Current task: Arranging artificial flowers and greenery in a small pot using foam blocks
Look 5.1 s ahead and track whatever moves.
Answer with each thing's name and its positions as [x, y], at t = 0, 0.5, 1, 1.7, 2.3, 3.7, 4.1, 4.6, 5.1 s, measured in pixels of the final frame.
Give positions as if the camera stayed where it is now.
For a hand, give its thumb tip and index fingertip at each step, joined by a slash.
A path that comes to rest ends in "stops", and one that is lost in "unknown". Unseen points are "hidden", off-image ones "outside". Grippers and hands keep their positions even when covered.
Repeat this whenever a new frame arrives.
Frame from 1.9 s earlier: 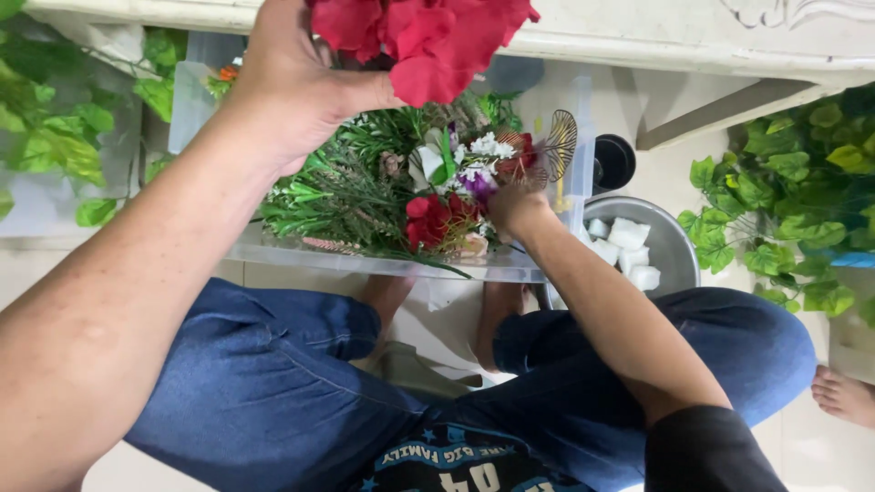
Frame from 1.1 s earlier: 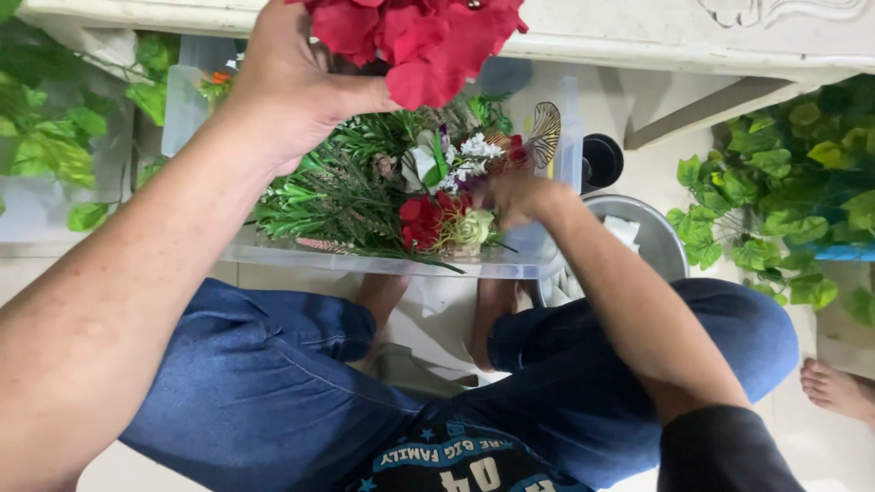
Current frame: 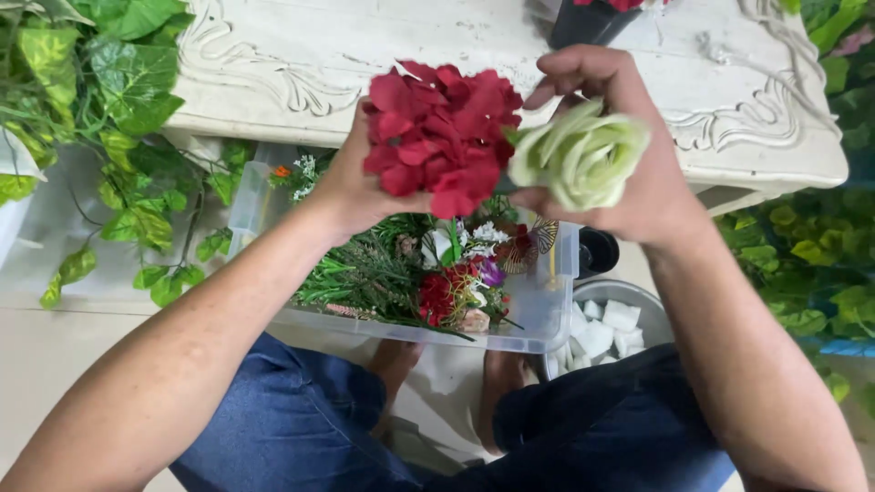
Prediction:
small black pot with white foam: hidden [428, 177] [415, 156] [480, 201] [482, 203] [477, 184] stops
red hydrangea flower: [440, 137] [489, 112] [495, 290] stops
pale green rose: [580, 157] [588, 152] [525, 196] [556, 132] [520, 114] [503, 119] [508, 120] [512, 125] [504, 129]
left hand: [452, 202]/[425, 95] [435, 229]/[417, 141] [422, 228]/[399, 99] [480, 267]/[475, 156] [483, 270]/[480, 159] [489, 245]/[473, 138] [491, 243]/[468, 137] [489, 244]/[466, 141] [493, 237]/[469, 143]
right hand: [520, 203]/[549, 64] [525, 163]/[556, 121] [503, 246]/[497, 186] [519, 168]/[525, 147] [498, 181]/[501, 136] [480, 179]/[483, 147] [480, 176]/[477, 147] [490, 171]/[489, 142] [481, 170]/[476, 141]

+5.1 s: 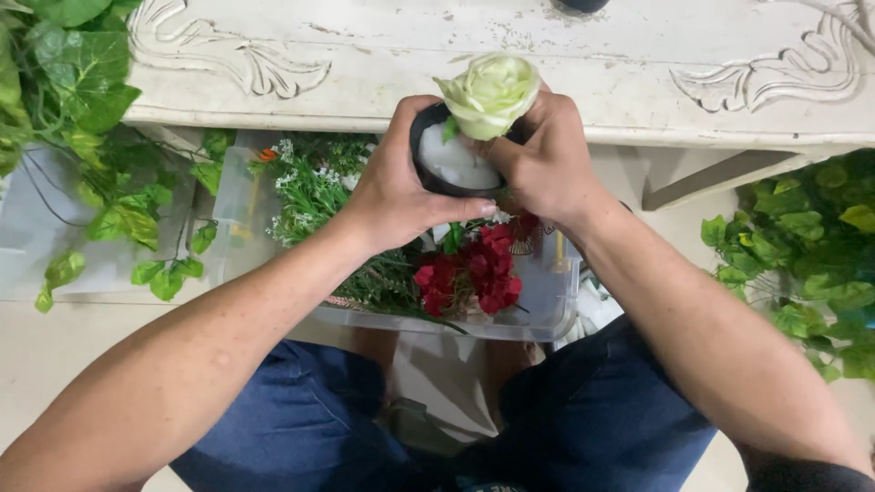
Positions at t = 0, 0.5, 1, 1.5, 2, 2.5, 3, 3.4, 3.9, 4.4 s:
small black pot with white foam: [461, 153] [406, 118] [381, 145] [364, 151] [369, 152] [370, 151] [367, 148] [357, 135] [362, 136] [368, 135]
red hydrangea flower: [492, 269] [492, 269] [484, 270] [454, 215] [464, 216] [459, 189] stops
pale green rose: [491, 94] [412, 82] hidden hidden hidden hidden hidden hidden hidden hidden
small pink orchid flower: hidden hidden hidden [435, 274] [435, 274] [435, 274] [441, 282] [456, 263] [446, 279] [446, 279]
left hand: [484, 217]/[453, 112] [440, 178]/[389, 66] [407, 173]/[387, 118] [393, 159]/[374, 132] [389, 156]/[364, 137] [391, 162]/[366, 134] [393, 164]/[370, 137] [388, 181]/[365, 104] [392, 194]/[360, 100] [394, 200]/[360, 98]
right hand: [468, 143]/[460, 110] [499, 134]/[497, 133] [445, 272]/[435, 261] [471, 215]/[474, 208] [502, 210]/[501, 196] [460, 247]/[454, 240] [462, 278]/[447, 283] [454, 252]/[469, 252] [466, 231]/[439, 203] [452, 248]/[454, 247]

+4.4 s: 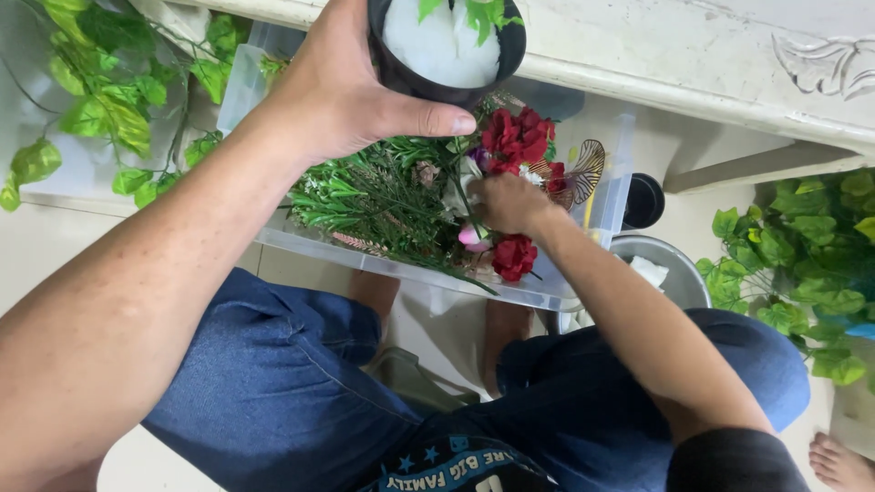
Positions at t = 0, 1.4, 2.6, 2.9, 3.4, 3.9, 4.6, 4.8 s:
small black pot with white foam: [446, 46] [457, 99] [496, 163] [500, 183] [505, 197] [504, 188] [495, 172] [470, 129]
pale green rose: hidden outside [579, 136] [582, 171] [587, 188] [586, 178] [577, 148] [547, 70]
white rose with green leaves: [465, 189] [689, 24] outside [577, 16] [589, 61] [608, 62] [638, 32] [674, 26]
left hand: [462, 136]/outside [478, 199]/[522, 15] [466, 239]/[534, 110] [460, 253]/[522, 124] [461, 263]/[530, 141] [459, 256]/[533, 115] [457, 248]/[536, 114] [442, 212]/[498, 61]
right hand: [477, 207]/[478, 206] [659, 80]/[613, 29] [564, 145]/[549, 90] [566, 155]/[554, 80] [557, 140]/[554, 58] [559, 130]/[572, 42] [588, 104]/[617, 15] [620, 98]/[628, 23]

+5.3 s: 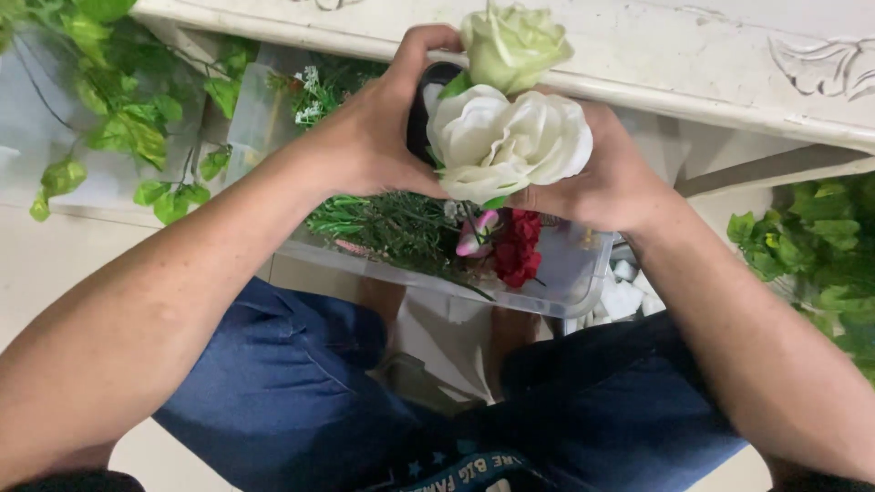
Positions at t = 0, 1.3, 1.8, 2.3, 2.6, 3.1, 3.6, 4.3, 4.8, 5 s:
small black pot with white foam: [432, 109] [455, 45] [433, 12] outside outside [394, 48] [424, 144] [491, 169] [500, 172] [507, 156]
pale green rose: [513, 46] [478, 202] [478, 202] [478, 202] [478, 202] [478, 202] [478, 202] hidden hidden hidden
white rose with green leaves: [509, 141] [490, 247] stops
leafy green sprig with tiny white flowers: [349, 219] [380, 190] [367, 171] [444, 185] [470, 102] outside outside outside outside outside
left hand: [453, 206]/[461, 37] [473, 119]/[434, 21] [454, 69]/[398, 4] [369, 22]/outside [350, 10]/outside [408, 145]/outside [404, 215]/[440, 89] [477, 240]/[489, 119] [482, 259]/[500, 113] [499, 250]/[489, 86]
right hand: [515, 207]/[504, 129] [408, 221]/[415, 200] [469, 218]/[452, 188] [553, 99]/[548, 74] [635, 46]/[621, 29] [590, 88]/[563, 83] [576, 89]/[565, 130] [649, 28]/[632, 11] [717, 1]/outside [678, 14]/outside

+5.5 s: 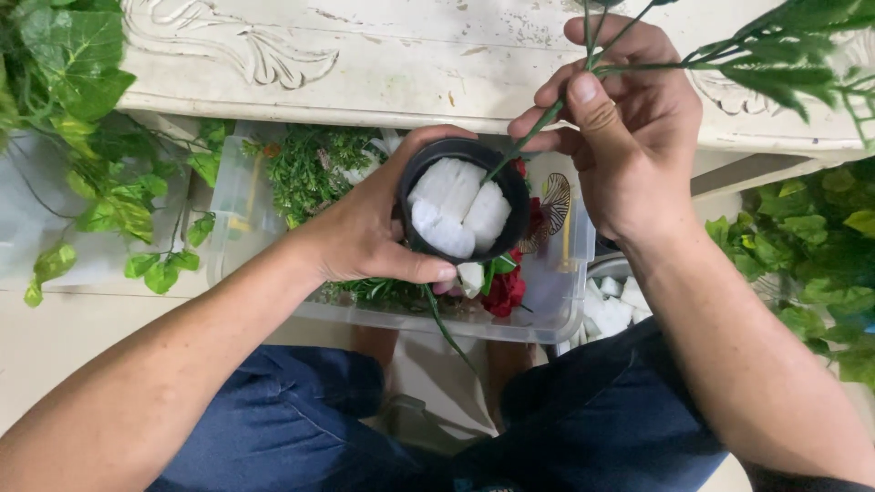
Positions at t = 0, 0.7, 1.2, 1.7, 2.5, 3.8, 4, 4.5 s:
small black pot with white foam: [463, 202] [470, 214] [474, 213] [478, 215] [487, 215] [480, 188] [485, 186] [478, 182]
leafy green sprig with tiny white flowers: [643, 57] [641, 56] [633, 44] [620, 44] [598, 31] [528, 2] outside outside
left hand: [444, 283]/[477, 149] [455, 289]/[482, 170] [452, 283]/[490, 186] [454, 278]/[493, 196] [468, 278]/[502, 183] [482, 226]/[496, 180] [486, 226]/[494, 174] [484, 217]/[487, 160]
right hand: [574, 86]/[586, 28] [562, 87]/[567, 35] [575, 70]/[579, 23] [559, 74]/[556, 29] [532, 76]/[522, 60] [492, 101]/[481, 91] [497, 80]/[502, 76] [488, 90]/[498, 93]

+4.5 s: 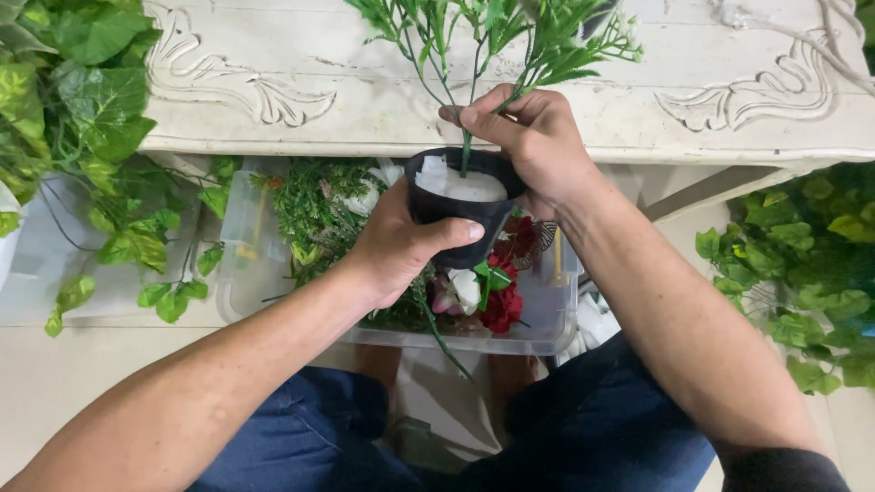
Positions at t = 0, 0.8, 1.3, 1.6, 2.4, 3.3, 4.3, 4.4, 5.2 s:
small black pot with white foam: [462, 202] [462, 195] [464, 192] [465, 193] [400, 152] [396, 162] [393, 145] [390, 144] [330, 123]
leafy green sprig with tiny white flowers: [488, 41] [482, 42] [495, 42] [489, 44] [392, 115] hidden hidden hidden [316, 86]
leafy green sprig with tiny white flowers: [396, 312] [396, 312] [396, 312] [396, 312] [396, 312] [396, 312] [329, 291] [310, 285] [379, 235]
long-stemmed sprig with dusty pink spikes: [427, 312] [427, 312] [427, 312] [427, 312] [412, 260] [396, 236] [405, 221] stops
left hand: [468, 234]/[469, 183] [469, 245]/[472, 167] [475, 236]/[477, 174] [471, 246]/[473, 170] [412, 204]/[405, 122] [405, 199]/[404, 131] [407, 188]/[403, 123] [407, 184]/[395, 117] [357, 169]/[328, 96]
right hand: [466, 121]/[475, 124] [464, 120]/[464, 119] [470, 114]/[468, 118] [477, 111]/[465, 107] [452, 331]/[444, 310] [443, 234]/[443, 230] [424, 265]/[412, 256] [414, 256]/[409, 248] [522, 157]/[524, 159]

